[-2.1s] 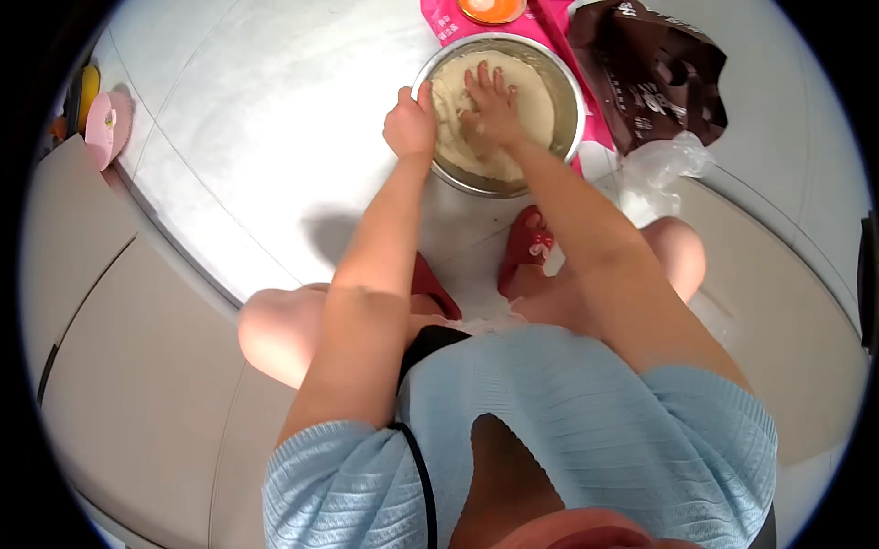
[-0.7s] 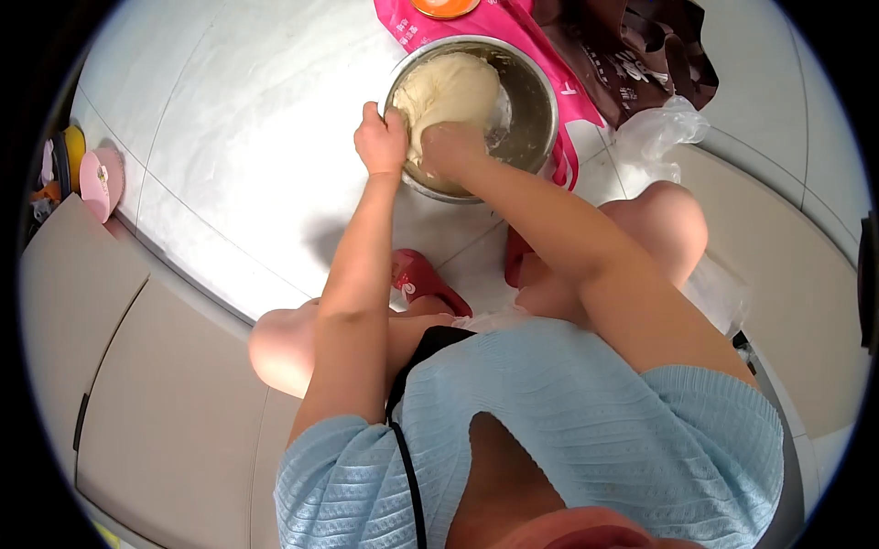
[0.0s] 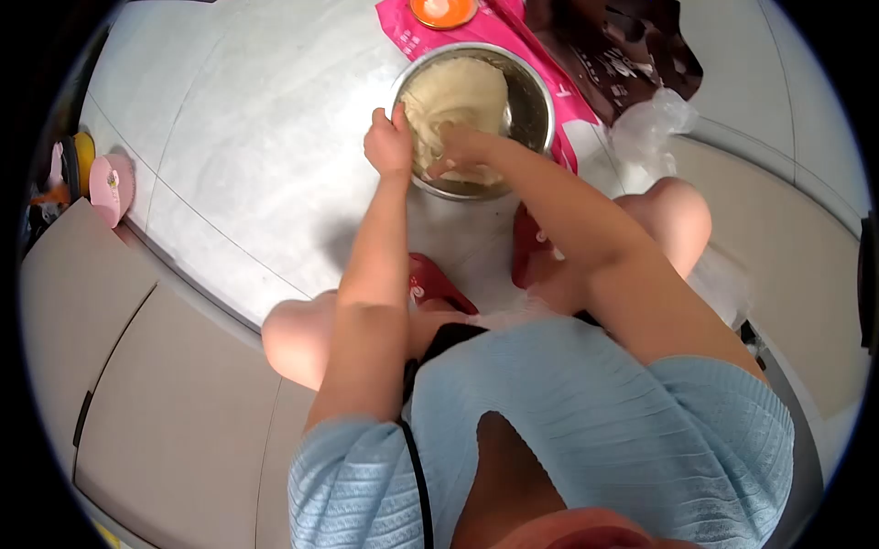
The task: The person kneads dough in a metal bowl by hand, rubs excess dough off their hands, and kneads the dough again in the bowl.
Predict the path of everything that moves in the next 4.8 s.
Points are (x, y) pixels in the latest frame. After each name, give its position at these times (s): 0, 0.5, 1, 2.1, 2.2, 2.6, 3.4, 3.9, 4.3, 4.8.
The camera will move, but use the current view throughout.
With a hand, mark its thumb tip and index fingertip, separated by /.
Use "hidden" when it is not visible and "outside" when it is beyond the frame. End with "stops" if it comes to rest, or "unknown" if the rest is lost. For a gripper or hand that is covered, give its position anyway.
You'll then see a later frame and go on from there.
metal bowl: (471, 121) (476, 118) (475, 117) (464, 110) (464, 110) (463, 107) (459, 97) (460, 100) (468, 105) (471, 108)
pale dough: (456, 113) (454, 117) (444, 108) (448, 112) (448, 112) (446, 120) (438, 109) (442, 107) (448, 110) (450, 113)
left hand: (399, 103)/(389, 120) (400, 99)/(395, 116) (398, 92)/(392, 111) (393, 86)/(383, 101) (394, 84)/(383, 99) (392, 86)/(383, 101) (376, 86)/(380, 97) (391, 82)/(378, 95) (401, 82)/(386, 91) (409, 74)/(392, 84)
right hand: (440, 173)/(447, 144) (502, 64)/(493, 74) (436, 153)/(441, 142) (494, 76)/(492, 77) (461, 63)/(460, 61) (423, 84)/(421, 74) (417, 113)/(397, 80) (541, 118)/(519, 87) (511, 168)/(517, 151) (509, 171)/(511, 171)

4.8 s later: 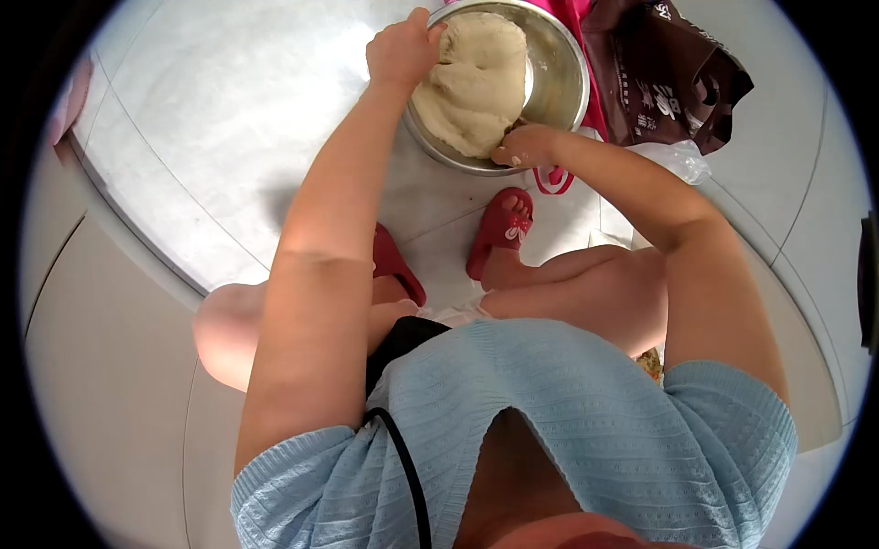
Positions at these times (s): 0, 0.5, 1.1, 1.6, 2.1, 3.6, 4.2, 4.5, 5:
pale dough: (471, 84) (472, 87) (472, 85) (481, 83) (491, 94) (490, 87) (484, 83) (481, 84) (498, 81)
left hand: (442, 25)/(416, 28) (456, 28)/(435, 26) (456, 29)/(430, 29) (462, 24)/(431, 30) (462, 18)/(438, 31) (457, 26)/(430, 37) (455, 25)/(429, 38) (457, 22)/(430, 36) (439, 39)/(423, 54)
right hand: (508, 164)/(507, 162) (552, 112)/(525, 63) (541, 116)/(532, 74) (533, 27)/(510, 30) (465, 86)/(475, 70) (506, 142)/(500, 128) (502, 79)/(502, 76) (493, 88)/(493, 87) (471, 73)/(468, 68)

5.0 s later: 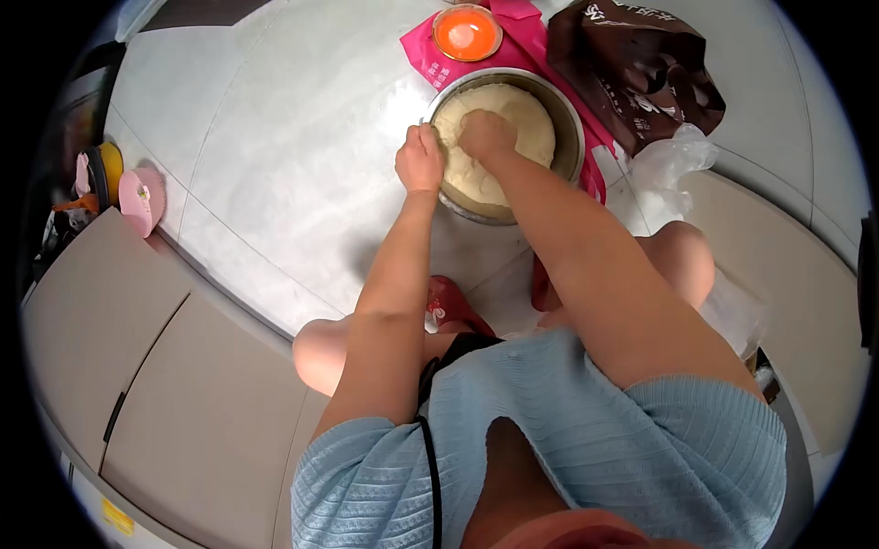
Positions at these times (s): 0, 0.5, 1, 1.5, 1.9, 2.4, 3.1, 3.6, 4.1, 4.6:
metal bowl: (503, 147) (496, 127) (500, 130) (501, 125) (501, 131) (491, 133) (497, 141) stops
left hand: (429, 127)/(426, 141) (430, 107)/(419, 123) (434, 107)/(421, 122) (434, 105)/(424, 122) (433, 108)/(422, 125) (420, 129)/(418, 147) (429, 129)/(424, 149) stops
right hand: (468, 143)/(466, 138) (467, 115)/(471, 115) (512, 162)/(512, 158) (496, 138)/(500, 129) (502, 153)/(507, 153) (524, 200)/(544, 195) (454, 153)/(459, 173) (480, 100)/(474, 134) (487, 208)/(485, 196) (526, 213)/(539, 187)

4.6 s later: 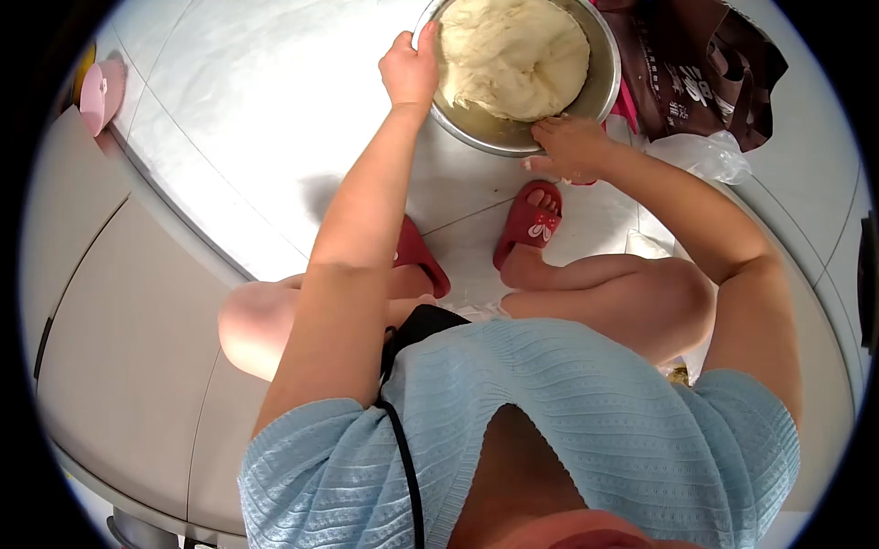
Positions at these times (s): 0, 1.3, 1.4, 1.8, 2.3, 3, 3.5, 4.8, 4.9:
metal bowl: (516, 63) (521, 78) (521, 78) (520, 73) (519, 73) (531, 79) (540, 64) (541, 73) (541, 73)
pale dough: (511, 54) (511, 64) (511, 63) (513, 65) (514, 65) (525, 71) (536, 54) (546, 62) (553, 62)
left hand: (434, 26)/(423, 53) (420, 36)/(424, 52) (421, 36)/(424, 55) (425, 35)/(425, 55) (413, 31)/(415, 55) (461, 26)/(435, 45) (467, 21)/(442, 42) (472, 17)/(447, 38) (473, 17)/(448, 38)
right hand: (524, 159)/(544, 136) (508, 96)/(508, 58) (512, 103)/(513, 52) (481, 121)/(482, 61) (480, 110)/(480, 54) (520, 96)/(516, 57) (498, 77)/(477, 29) (506, 124)/(503, 76) (524, 101)/(514, 62)

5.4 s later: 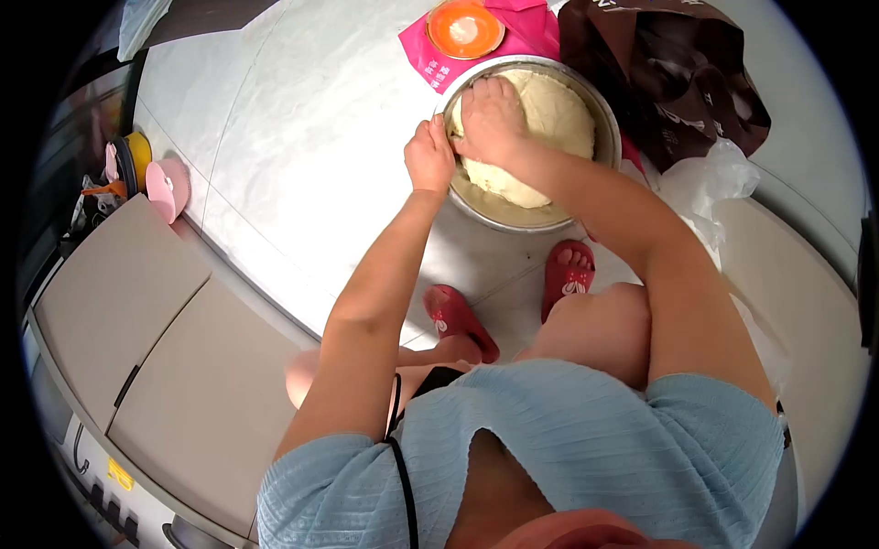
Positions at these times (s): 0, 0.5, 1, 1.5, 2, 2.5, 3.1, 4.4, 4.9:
right hand: (460, 135)/(475, 101) (482, 160)/(471, 141) (539, 163)/(539, 156) (530, 179)/(528, 152) (490, 193)/(467, 141) (555, 68)/(490, 75) (463, 160)/(457, 136) (513, 104)/(480, 108) (474, 196)/(471, 164)

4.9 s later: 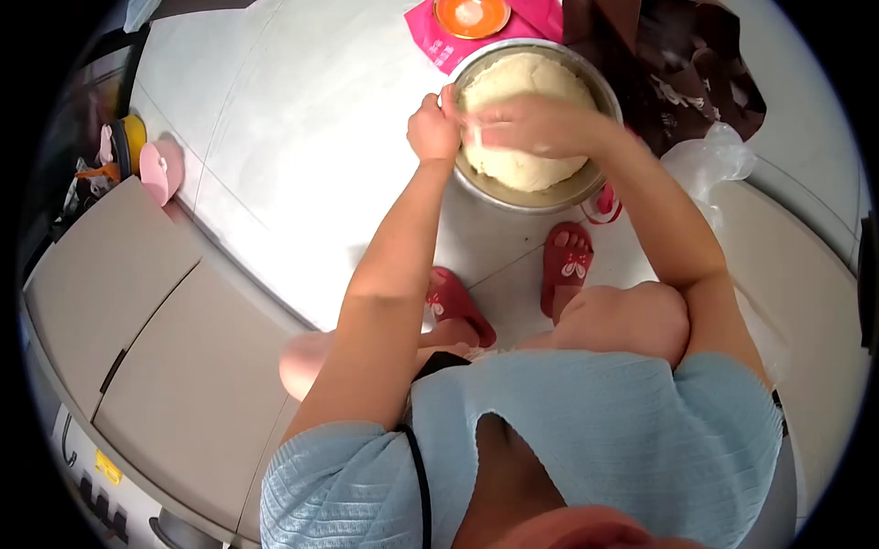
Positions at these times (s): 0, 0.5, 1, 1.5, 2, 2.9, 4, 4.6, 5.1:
right hand: (482, 157)/(477, 132) (525, 102)/(498, 45) (506, 114)/(496, 137) (487, 150)/(475, 104) (507, 132)/(495, 98) (512, 82)/(477, 73) (493, 141)/(477, 117) (542, 100)/(515, 61) (608, 63)/(530, 56)

